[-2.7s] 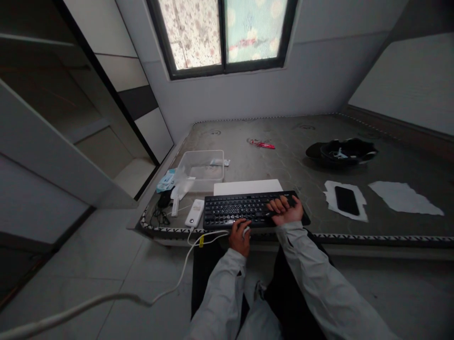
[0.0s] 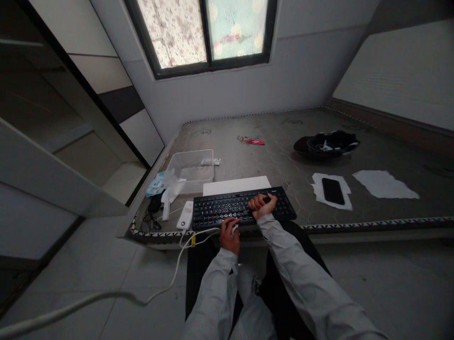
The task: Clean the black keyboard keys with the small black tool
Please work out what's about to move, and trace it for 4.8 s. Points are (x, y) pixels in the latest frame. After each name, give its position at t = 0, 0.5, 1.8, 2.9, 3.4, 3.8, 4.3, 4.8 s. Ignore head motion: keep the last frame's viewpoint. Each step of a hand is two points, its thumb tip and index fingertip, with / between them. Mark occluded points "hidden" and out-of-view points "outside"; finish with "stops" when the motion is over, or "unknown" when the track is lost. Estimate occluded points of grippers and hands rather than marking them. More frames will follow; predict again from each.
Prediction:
small black cleaning tool: (263, 201) (257, 201) (259, 204) hidden (236, 227) (234, 229) (260, 204) (255, 221)
small crumpled white wipe: (235, 230) (235, 229) (235, 228) (236, 228) (236, 228) (235, 228) (235, 228) (240, 239)
left hand: (236, 228)/(239, 221) (236, 229)/(239, 221) (235, 229)/(239, 221) (235, 231)/(239, 221) (236, 228)/(238, 223) (237, 227)/(239, 223) (235, 230)/(240, 221) (245, 235)/(248, 230)
right hand: (268, 194)/(265, 206) (257, 193)/(259, 206) (265, 195)/(261, 210) unknown

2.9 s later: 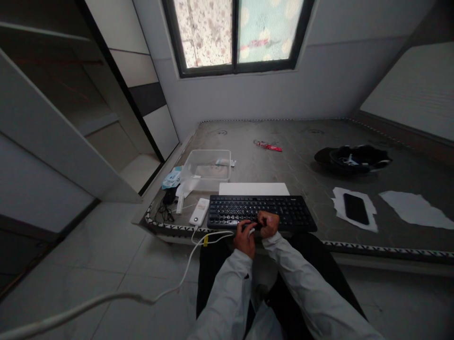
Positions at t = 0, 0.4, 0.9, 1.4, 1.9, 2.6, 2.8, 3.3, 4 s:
small black cleaning tool: hidden (254, 230) (252, 231) (284, 211) (277, 226) (266, 237) (264, 236) (265, 240) (265, 241)
small crumpled white wipe: (252, 231) (252, 231) (252, 231) (251, 231) (258, 242) (259, 245) stops
left hand: (251, 234)/(256, 225) (252, 231)/(255, 226) (253, 230)/(255, 226) (251, 233)/(257, 224) (264, 240)/(267, 235) (268, 244)/(260, 223) (267, 245)/(257, 224) (272, 251)/(254, 224) (270, 257)/(253, 226)

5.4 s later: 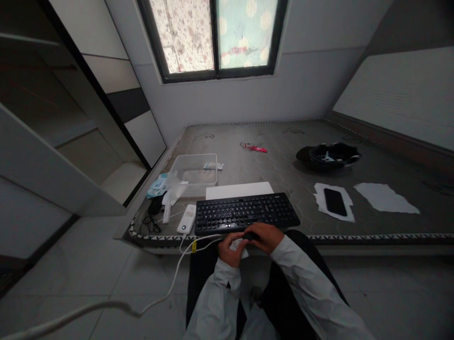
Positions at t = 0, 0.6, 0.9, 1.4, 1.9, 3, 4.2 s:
small black cleaning tool: (251, 236) (257, 223) (268, 208) (266, 203) (267, 203) (266, 205) (266, 199)
small crumpled white wipe: (240, 248) (247, 250) (250, 251) (248, 250) (248, 248) (249, 224) (250, 218)
left hand: (246, 240)/(243, 236) (247, 237)/(244, 232) (252, 237)/(249, 231) (249, 238)/(252, 237) (248, 238)/(252, 237) (250, 225)/(249, 218) (250, 220)/(248, 216)
right hand: (250, 242)/(244, 233) (254, 221)/(249, 219) (272, 199)/(271, 204) (266, 196)/(266, 197) (266, 198)/(267, 198) (271, 198)/(268, 200) (271, 192)/(268, 196)

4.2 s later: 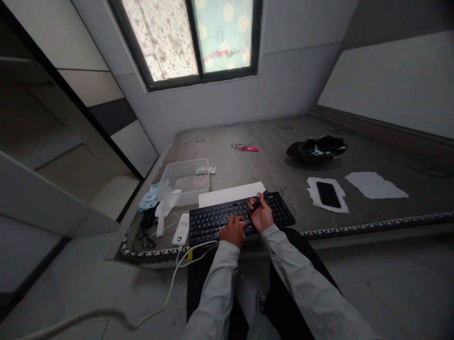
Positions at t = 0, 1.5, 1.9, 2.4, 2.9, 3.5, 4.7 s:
right hand: (262, 195)/(259, 198) (254, 198)/(254, 198) (252, 199)/(253, 201) (253, 200)/(253, 203) (250, 199)/(249, 202) (242, 199)/(244, 207) (247, 194)/(247, 202)

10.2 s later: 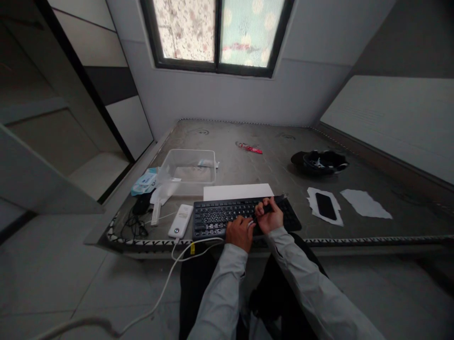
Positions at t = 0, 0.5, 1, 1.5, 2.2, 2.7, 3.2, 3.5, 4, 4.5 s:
small black cleaning tool: (270, 207) (273, 207) (269, 205) (264, 202) (261, 203) (263, 206) (265, 212) (268, 201) (268, 203) (264, 204)
right hand: (275, 196)/(268, 206) (275, 198)/(270, 206) (269, 195)/(264, 207) (261, 196)/(260, 207) (256, 198)/(256, 207) (255, 201)/(256, 210) (262, 203)/(261, 212) (262, 195)/(262, 206) (267, 193)/(263, 205) (263, 195)/(261, 209)

